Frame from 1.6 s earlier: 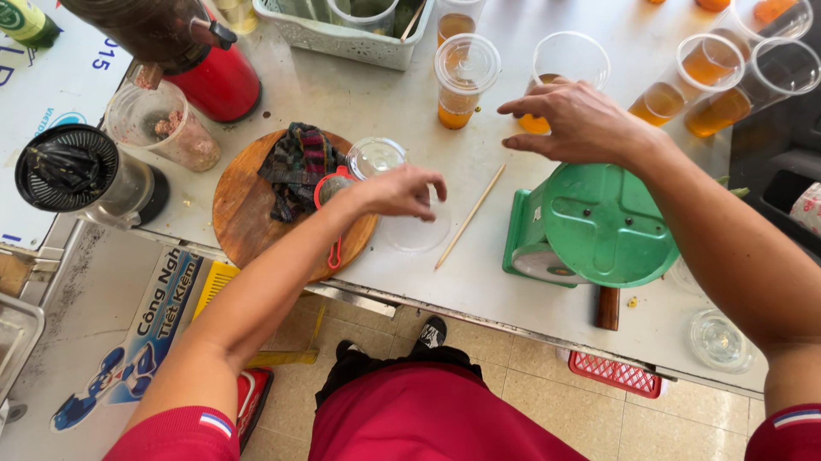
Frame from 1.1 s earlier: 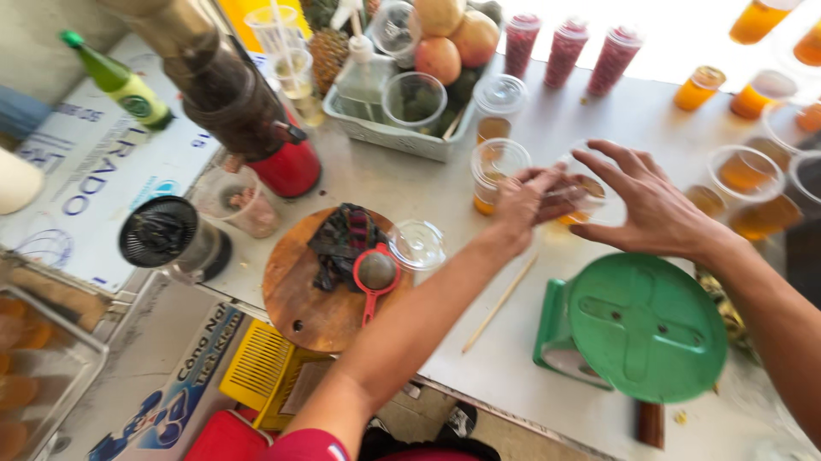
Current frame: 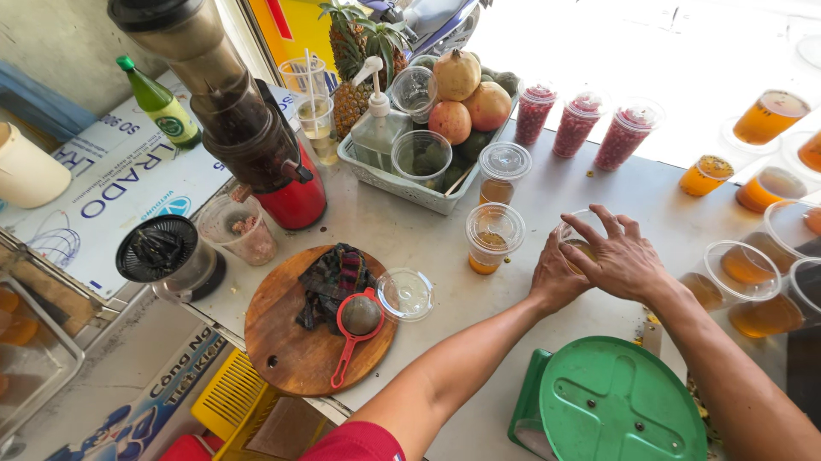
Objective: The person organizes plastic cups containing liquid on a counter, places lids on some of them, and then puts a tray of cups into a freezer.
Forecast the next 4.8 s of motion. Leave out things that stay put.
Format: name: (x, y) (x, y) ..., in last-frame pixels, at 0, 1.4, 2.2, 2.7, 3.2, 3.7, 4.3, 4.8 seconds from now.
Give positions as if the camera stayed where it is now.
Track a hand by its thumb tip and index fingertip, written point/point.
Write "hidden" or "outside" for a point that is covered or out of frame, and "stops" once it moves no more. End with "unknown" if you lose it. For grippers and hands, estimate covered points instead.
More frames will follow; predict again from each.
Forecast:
plastic cup of juice: (575, 241) outside (7, 341) outside stops
clear plastic lid: (584, 228) outside (9, 327) outside stops
lidded plastic cup of juice: (491, 237) (491, 237) (491, 237) (491, 237) (491, 237) (485, 212) (66, 281) outside
left hand: (607, 275)/(565, 220) outside outside outside (187, 297)/(198, 282) (350, 293)/(361, 285) (123, 322)/(138, 312) outside
right hand: (566, 258)/(567, 217) outside (17, 364)/outside outside (263, 229)/(273, 208) (473, 215)/(507, 179) (77, 297)/(69, 239) outside

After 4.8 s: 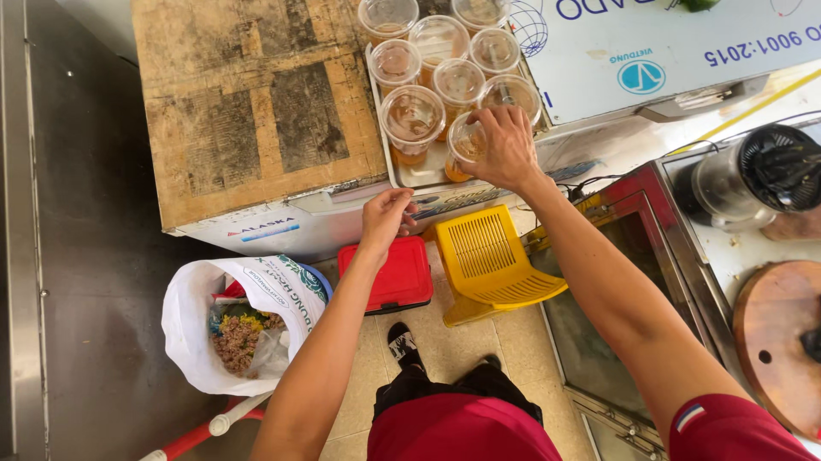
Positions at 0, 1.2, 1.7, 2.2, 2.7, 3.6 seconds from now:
lidded plastic cup of juice: (467, 146) (489, 134) stops
metal tray: (452, 109) (462, 115) (468, 115) (455, 118) (509, 86) (566, 65)
left hand: (408, 195)/(414, 193) (663, 166)/(694, 200) (425, 105)/(437, 114) (404, 150)/(401, 133) (464, 118)/(457, 104) (480, 112)/(481, 117)
right hand: (463, 164)/(473, 119) (533, 144)/(525, 150) (539, 137)/(538, 146) (528, 132)/(537, 135) (586, 104)/(594, 107) (661, 79)/(675, 78)

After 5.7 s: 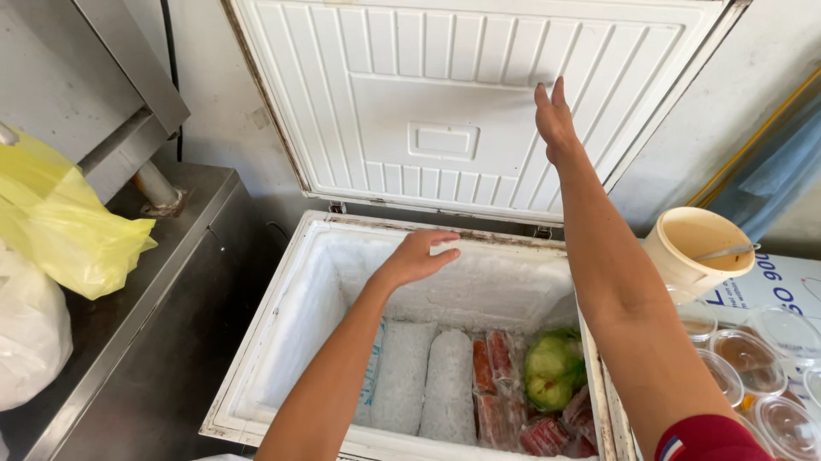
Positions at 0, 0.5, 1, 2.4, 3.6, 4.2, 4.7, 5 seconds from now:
metal tray: (744, 384) (744, 384) (744, 384) (744, 384) (668, 371) (523, 351) (384, 313) (368, 302)
cardboard-covered freezer lid: (462, 109) (419, 111) (434, 114) (491, 202) (491, 202) (491, 202) (491, 202) hidden
left hand: (457, 254)/(458, 236) (480, 282)/(481, 260) (483, 292)/(486, 274) (597, 412)/(592, 416) (568, 350)/(563, 372) (459, 314)/(453, 339) (318, 296)/(330, 312) (255, 259)/(276, 264)
right hand: (539, 87)/(561, 78) (544, 98)/(575, 79) (564, 92)/(596, 75) outside (728, 452)/(717, 441) (601, 403)/(596, 399) (452, 347)/(453, 348) (409, 324)/(412, 326)

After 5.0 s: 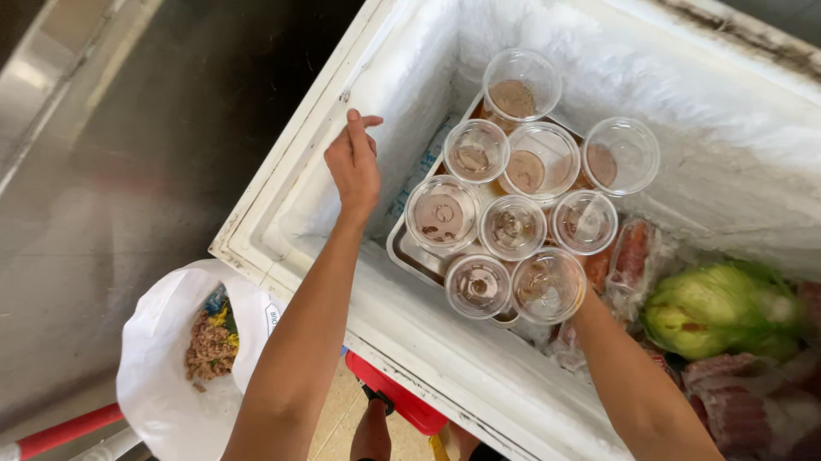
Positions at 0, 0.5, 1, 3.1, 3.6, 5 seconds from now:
metal tray: (507, 211) (472, 196) (466, 185) hidden hidden hidden
cardboard-covered freezer lid: hidden hidden hidden hidden (567, 434) outside
left hand: (352, 114)/(382, 126) (376, 98)/(380, 105) (396, 115)/(395, 122) unknown
right hand: (537, 237)/(537, 238) (497, 210)/(501, 212) (494, 197)/(502, 200) unknown

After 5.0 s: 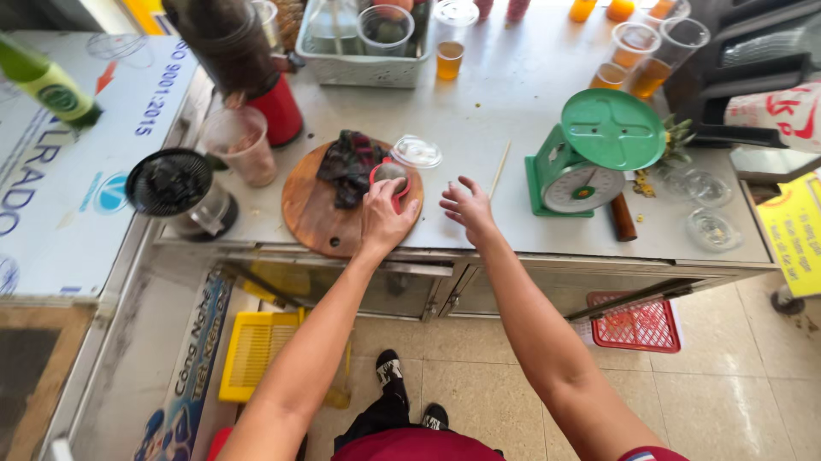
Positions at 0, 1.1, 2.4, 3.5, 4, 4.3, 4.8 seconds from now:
plastic cup of juice: (625, 55) (625, 55) (625, 55) (643, 36) (641, 22) outside outside
clear plastic lid: (416, 151) outside (732, 147) (651, 20) (641, 17) outside outside
left hand: (415, 202)/(400, 179) outside (582, 66)/(571, 76) (639, 63)/(628, 39) (638, 52)/(619, 34) (601, 11)/outside outside
right hand: (451, 185)/(459, 178) outside (705, 163)/(744, 122) (637, 25)/(638, 6) (629, 24)/outside (654, 31)/(655, 16) (686, 81)/(681, 73)

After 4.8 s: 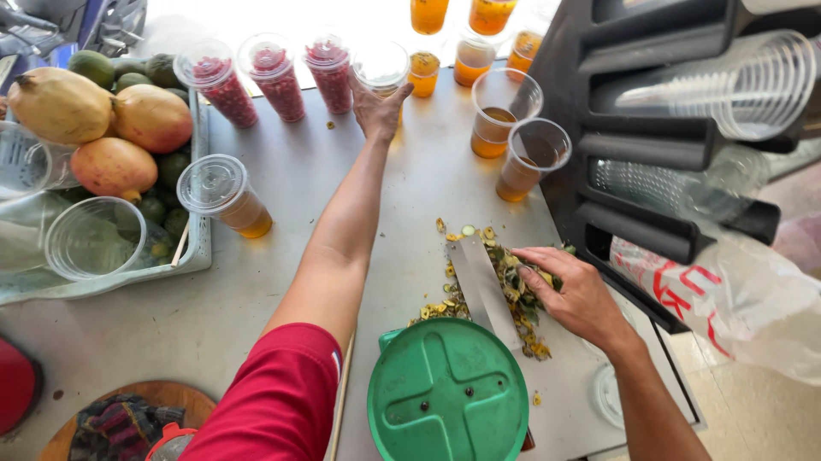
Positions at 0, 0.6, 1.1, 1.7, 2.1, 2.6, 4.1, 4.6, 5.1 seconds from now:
plastic cup of juice: (384, 83) (390, 99) stops
plastic cup of juice: (530, 159) (530, 159) (530, 159) (530, 159) (530, 159) (530, 159) (479, 157) (456, 94) (467, 115)
clear plastic lid: (611, 394) (617, 389) (597, 375) (512, 264) (463, 244) (469, 199) (482, 138) (459, 68) (469, 92)
clear plastic lid: hidden hidden hidden (521, 269) (512, 254) (474, 291) stops
left hand: (412, 88)/(350, 65) (490, 232)/(491, 216) (506, 262)/(507, 248) (507, 237)/(516, 213) (448, 210)/(492, 201) (450, 176)/(464, 186) (497, 176)/(469, 136) (438, 179)/(427, 160) (541, 201)/(545, 191)
right hand: (522, 275)/(517, 252) (590, 401)/(641, 359) (574, 390)/(625, 337) (518, 269)/(545, 225) (539, 234)/(533, 225) (509, 229)/(515, 199) (467, 172)/(478, 104) (435, 92)/(462, 41) (640, 176)/(647, 150)

